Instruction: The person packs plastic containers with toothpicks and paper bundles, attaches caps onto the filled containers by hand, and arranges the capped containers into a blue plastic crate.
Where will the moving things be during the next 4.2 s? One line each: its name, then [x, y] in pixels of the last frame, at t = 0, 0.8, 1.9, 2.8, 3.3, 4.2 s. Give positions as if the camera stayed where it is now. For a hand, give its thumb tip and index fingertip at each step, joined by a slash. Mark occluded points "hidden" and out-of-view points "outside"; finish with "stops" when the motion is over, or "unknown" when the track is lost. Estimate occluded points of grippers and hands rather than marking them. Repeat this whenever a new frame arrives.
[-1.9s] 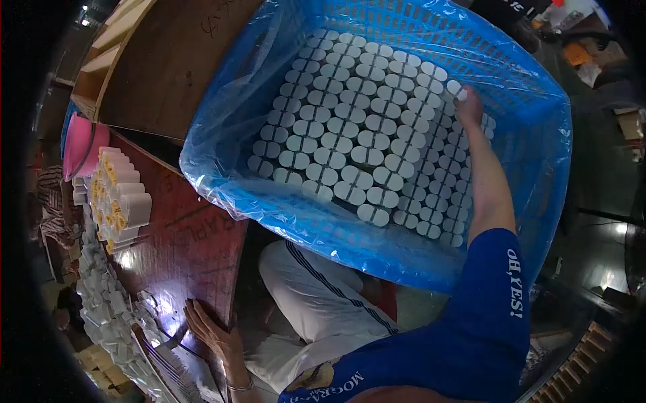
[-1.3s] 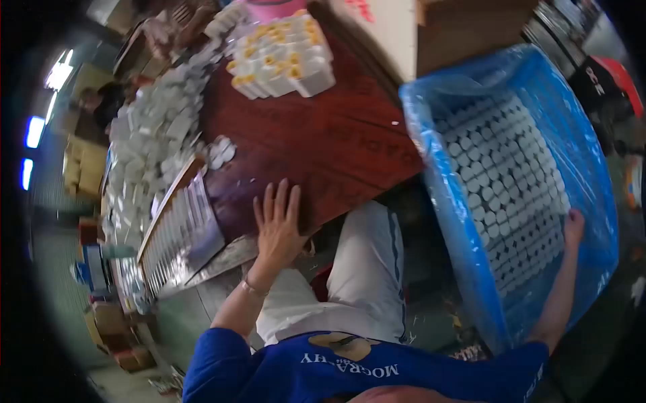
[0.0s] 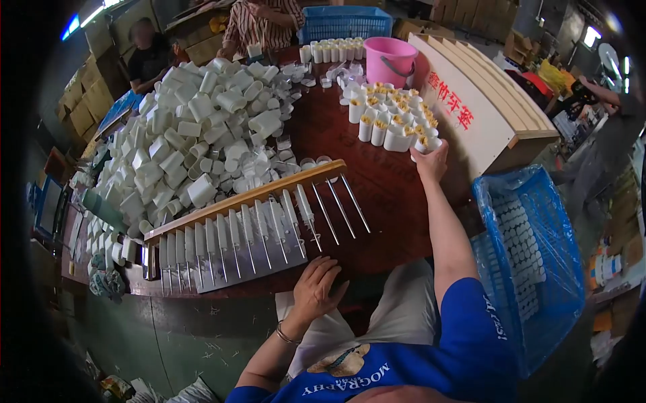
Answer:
white oval toothpick container: [427, 147] [391, 205] stops
bundle of white picks: [305, 209] [305, 209] [331, 285] [337, 307] [360, 321] [367, 314]
left hand: [344, 282]/[339, 268] [319, 295]/[314, 285] [349, 302]/[327, 269] [352, 298]/[366, 298] [377, 326]/[379, 324] [374, 319]/[369, 318]
right hand: [412, 149]/[442, 139] [337, 266]/[350, 238] [328, 272]/[335, 257] [367, 336]/[360, 303] [360, 339]/[359, 307] [374, 300]/[376, 300]

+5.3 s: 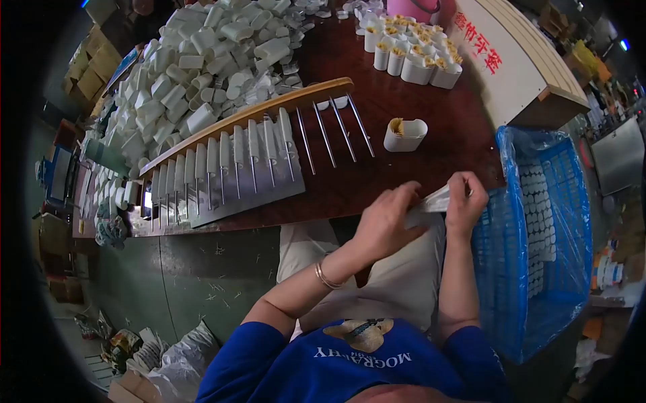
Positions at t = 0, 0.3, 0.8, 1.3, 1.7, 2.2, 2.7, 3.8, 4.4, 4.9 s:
white oval toothpick container: [405, 136] [403, 136] [403, 136] [401, 137] [398, 137] [404, 138] [401, 137] [371, 168] stops
bundle of white picks: [436, 200] [424, 124] [421, 124] [417, 123] [414, 127] [411, 130] [414, 127] [379, 161] stops
clear cap with white flaps: hidden hidden hidden hidden hidden hidden hidden [346, 84] [454, 132] [425, 115]
left hand: [424, 228]/[419, 185] [406, 153]/[383, 115] [407, 147]/[400, 124] [405, 146]/[398, 127] [404, 147]/[397, 127] [403, 149]/[399, 128] [405, 146]/[399, 126] [369, 182]/[355, 157] stops
right hand: [455, 174]/[452, 177] [441, 97]/[443, 102] [412, 111]/[415, 112] [403, 116]/[398, 108] [400, 119]/[401, 105] [420, 119]/[406, 117] [409, 125]/[406, 114] [358, 89]/[358, 88] [448, 141]/[462, 123] [443, 129]/[429, 93]

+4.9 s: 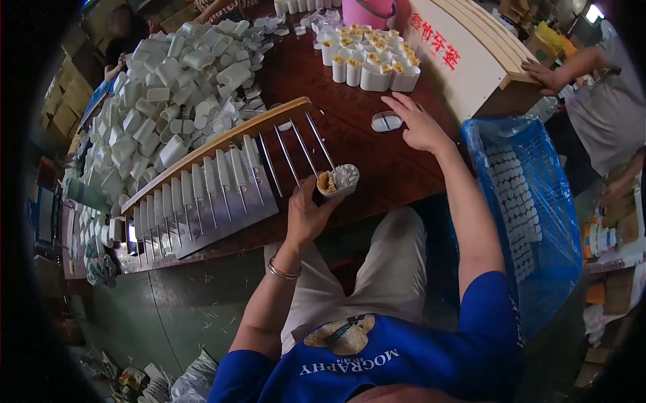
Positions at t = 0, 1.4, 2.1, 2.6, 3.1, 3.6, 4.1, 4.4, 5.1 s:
white oval toothpick container: [337, 183] [337, 183] [341, 184] [344, 186] [374, 227] [378, 242] [374, 248] [374, 252] [379, 255]
bundle of white picks: [346, 175] [345, 175] [349, 178] [353, 179] [389, 218] [392, 236] [392, 240] [393, 243] [394, 249]
clear cap with white flaps: [387, 122] [433, 167] [413, 154] [401, 172] [384, 197] [386, 226] [381, 232] [381, 237] [388, 240]
left hand: [339, 198]/[324, 176] [338, 199]/[326, 178] [341, 201]/[328, 176] [346, 201]/[334, 177] [376, 236]/[372, 209] [382, 240]/[378, 221] [380, 240]/[377, 225] [380, 244]/[375, 229] [379, 249]/[379, 232]
right hand: [406, 132]/[388, 100] [430, 148]/[426, 144] [396, 180]/[398, 166] [419, 169]/[423, 152] [394, 190]/[382, 179] [396, 215]/[382, 203] [391, 227]/[379, 211] [390, 231]/[380, 214] [401, 228]/[388, 214]

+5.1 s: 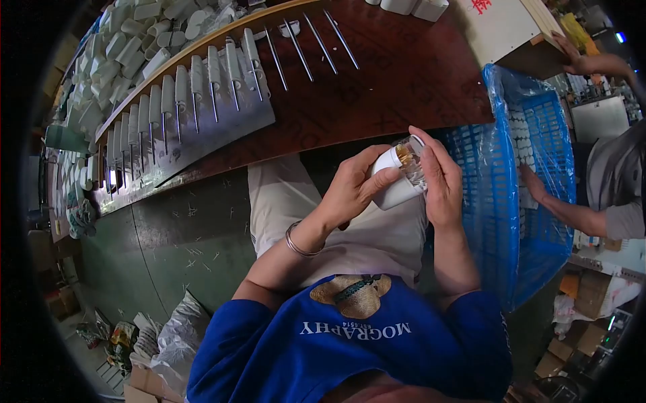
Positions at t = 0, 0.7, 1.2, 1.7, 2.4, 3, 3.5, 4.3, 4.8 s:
white oval toothpick container: [397, 178] [400, 185] [401, 185] [401, 186] [396, 188] [402, 187] [427, 194] [537, 215] [528, 203]
clear cap with white flaps: [413, 160] [417, 164] [420, 164] [417, 167] [412, 172] [414, 169] [434, 169] [540, 215] [528, 203]
left hand: [399, 171]/[396, 152] [409, 182]/[401, 161] [413, 184]/[406, 157] [408, 184]/[404, 160] [406, 185]/[401, 164] [409, 189]/[398, 162] [415, 185]/[412, 139] [428, 127]/[452, 86] [429, 123]/[451, 87]
right hand: [428, 148]/[412, 131] [424, 164]/[416, 141] [428, 170]/[424, 143] [424, 174]/[420, 146] [423, 180]/[415, 154] [421, 175]/[414, 149] [426, 179]/[430, 144] [533, 218]/[542, 217] [520, 204]/[527, 207]

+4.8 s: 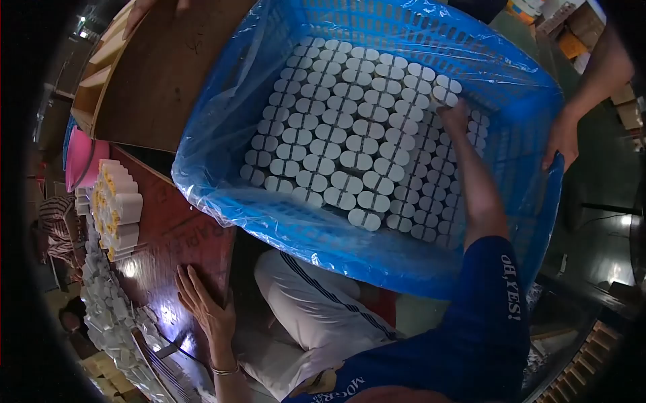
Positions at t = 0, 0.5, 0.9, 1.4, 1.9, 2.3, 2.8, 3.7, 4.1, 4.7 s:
right hand: [439, 108]/[451, 96] [452, 133]/[454, 125] [449, 210]/[448, 207] [433, 236]/[426, 229] [427, 242]/[416, 232] [356, 227]/[329, 206] [361, 245]/[331, 221] [373, 187]/[358, 167] [382, 162]/[371, 141] [387, 128]/[379, 108]

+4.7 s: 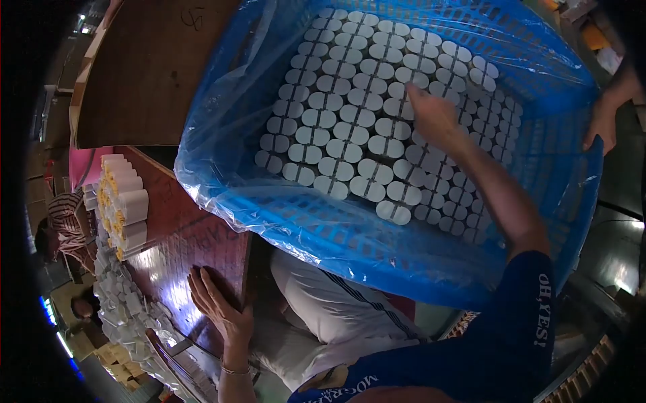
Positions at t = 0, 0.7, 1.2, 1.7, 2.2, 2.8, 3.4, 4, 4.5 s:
white oval toothpick container: [481, 82] [481, 82] [481, 82] [477, 82] [481, 106] [359, 201] [375, 178] [358, 195] [363, 197]
clear cap with white flaps: [482, 80] [482, 80] [482, 80] [478, 80] [493, 104] [367, 201] [383, 168] [364, 193] [367, 190]
right hand: [422, 112]/[413, 90] [431, 72]/[428, 53] [430, 54]/[425, 32] [480, 86]/[482, 74] [486, 116]/[497, 100] [369, 218]/[374, 197] [386, 185]/[399, 167] [370, 207]/[369, 187] [375, 207]/[376, 185]

